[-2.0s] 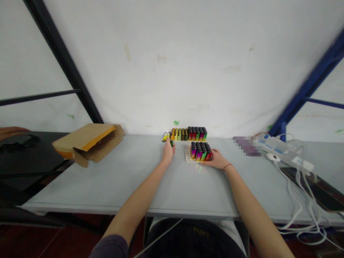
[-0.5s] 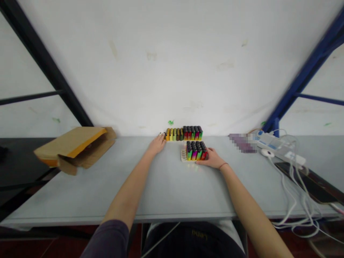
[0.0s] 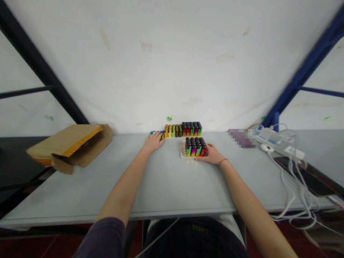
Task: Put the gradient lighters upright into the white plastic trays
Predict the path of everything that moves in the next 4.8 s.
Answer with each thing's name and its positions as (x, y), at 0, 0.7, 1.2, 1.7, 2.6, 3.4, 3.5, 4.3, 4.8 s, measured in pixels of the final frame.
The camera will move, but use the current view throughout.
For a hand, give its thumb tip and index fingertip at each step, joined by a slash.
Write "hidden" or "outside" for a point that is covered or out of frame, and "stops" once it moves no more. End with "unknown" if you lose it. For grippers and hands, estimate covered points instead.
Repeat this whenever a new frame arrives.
white tray of multicolor gradient lighters: (194, 148) (203, 145) (204, 143) (204, 144) (204, 146) stops
green gradient lighter: (188, 150) (197, 147) (198, 151) stops
blue-yellow gradient lighter: (151, 134) (149, 145) (153, 144) (157, 144) (170, 142) (172, 147) (172, 147) (177, 137) (186, 139)
blue-yellow gradient lighter: hidden (160, 144) (168, 146) stops
blue-yellow gradient lighter: (163, 135) (164, 146) (173, 147) stops
left hand: (164, 139)/(164, 134) (164, 153)/(165, 145) (169, 150)/(168, 141) (158, 142)/(154, 146) (175, 139)/(175, 143) (168, 143)/(173, 150) (168, 142)/(173, 150) (179, 135)/(180, 136) (188, 139)/(190, 137)
right hand: (195, 160)/(197, 147) (204, 154)/(207, 144) (204, 153)/(207, 143) (204, 153)/(207, 143) (204, 155)/(204, 145) stops

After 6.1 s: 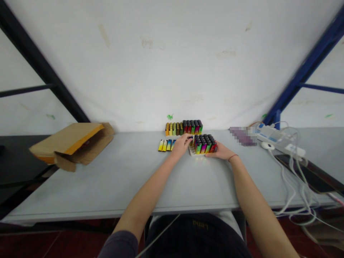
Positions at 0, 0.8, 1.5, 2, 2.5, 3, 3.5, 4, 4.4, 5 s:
yellow-white gradient lighter: (161, 145) (159, 143) (168, 139) (171, 140) (171, 140) (171, 140) (183, 139) (190, 141) stops
left hand: (191, 140)/(192, 137) (163, 140)/(159, 142) (165, 130)/(167, 133) (166, 132)/(171, 141) (167, 135)/(171, 141) (167, 134)/(171, 141) (185, 137)/(186, 137) (190, 143)/(193, 139) (187, 141)/(190, 137) (164, 143)/(162, 144)

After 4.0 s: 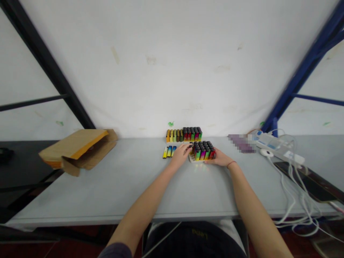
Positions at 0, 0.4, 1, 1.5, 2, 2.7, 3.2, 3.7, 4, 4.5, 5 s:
yellow-white gradient lighter: (165, 152) (165, 152) (164, 149) (159, 143) (165, 145) (162, 146) (162, 146) (170, 141) (186, 146) (190, 151) (191, 151)
left hand: (190, 149)/(193, 145) (187, 147)/(190, 144) (165, 149)/(163, 150) (157, 144)/(160, 146) (160, 134)/(166, 140) (159, 142)/(163, 146) (158, 141)/(162, 147) (171, 140)/(173, 141) (189, 147)/(190, 145) (191, 151)/(192, 147) (173, 144)/(173, 141)

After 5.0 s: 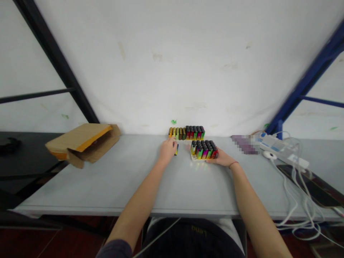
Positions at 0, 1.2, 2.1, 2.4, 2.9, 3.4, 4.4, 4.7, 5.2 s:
blue-yellow gradient lighter: (173, 145) (172, 141) (174, 144) (174, 144) (174, 144) (190, 146) (193, 149) (194, 150) (194, 152)
left hand: (175, 142)/(176, 139) (177, 136)/(174, 140) (171, 139)/(175, 146) (170, 136)/(175, 145) (171, 138)/(176, 144) (192, 144)/(191, 142) (195, 151)/(195, 145) (195, 151)/(196, 147) (179, 147)/(174, 148)

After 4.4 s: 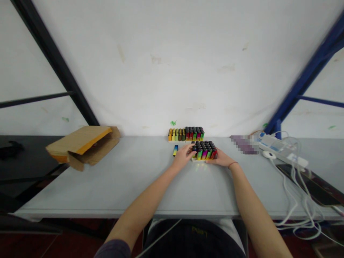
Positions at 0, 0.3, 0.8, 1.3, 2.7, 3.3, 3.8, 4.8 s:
blue-yellow gradient lighter: (175, 150) (175, 150) (176, 147) (176, 144) (175, 146) (177, 143) (194, 153) (195, 153)
left hand: (195, 152)/(195, 146) (194, 152)/(195, 148) (179, 148)/(174, 149) (178, 144)/(177, 141) (174, 139)/(176, 147) (178, 139)/(179, 143) (198, 155)/(198, 152) (196, 153)/(196, 149)

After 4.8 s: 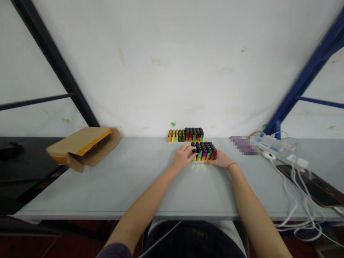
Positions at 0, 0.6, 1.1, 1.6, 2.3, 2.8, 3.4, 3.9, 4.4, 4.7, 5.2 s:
white tray of multicolor gradient lighters: (204, 152) (205, 152) (220, 143) (213, 135) (200, 136) (188, 136) stops
white tray of yellow and olive lighters: (177, 136) (177, 136) (177, 136) (176, 135) (163, 137) (153, 136) stops
white tray of red and green gradient lighters: (195, 135) (195, 135) (195, 135) (194, 134) (181, 135) (170, 136) stops
left hand: (196, 154)/(196, 149) (193, 153)/(194, 145) (173, 142)/(168, 135) (173, 143)/(170, 133) (159, 142)/(156, 136) (154, 141)/(146, 136) (156, 140)/(145, 134) (183, 154)/(186, 151) (186, 159)/(188, 151) (184, 161)/(188, 152) (187, 161)/(189, 155)
right hand: (205, 162)/(205, 153) (206, 163)/(206, 152) (219, 152)/(224, 152) (214, 144)/(218, 144) (203, 146)/(207, 146) (193, 144)/(195, 141) (192, 143)/(196, 137) (191, 155)/(193, 149) (189, 159)/(186, 157) (182, 165)/(181, 165) (183, 164)/(190, 167)

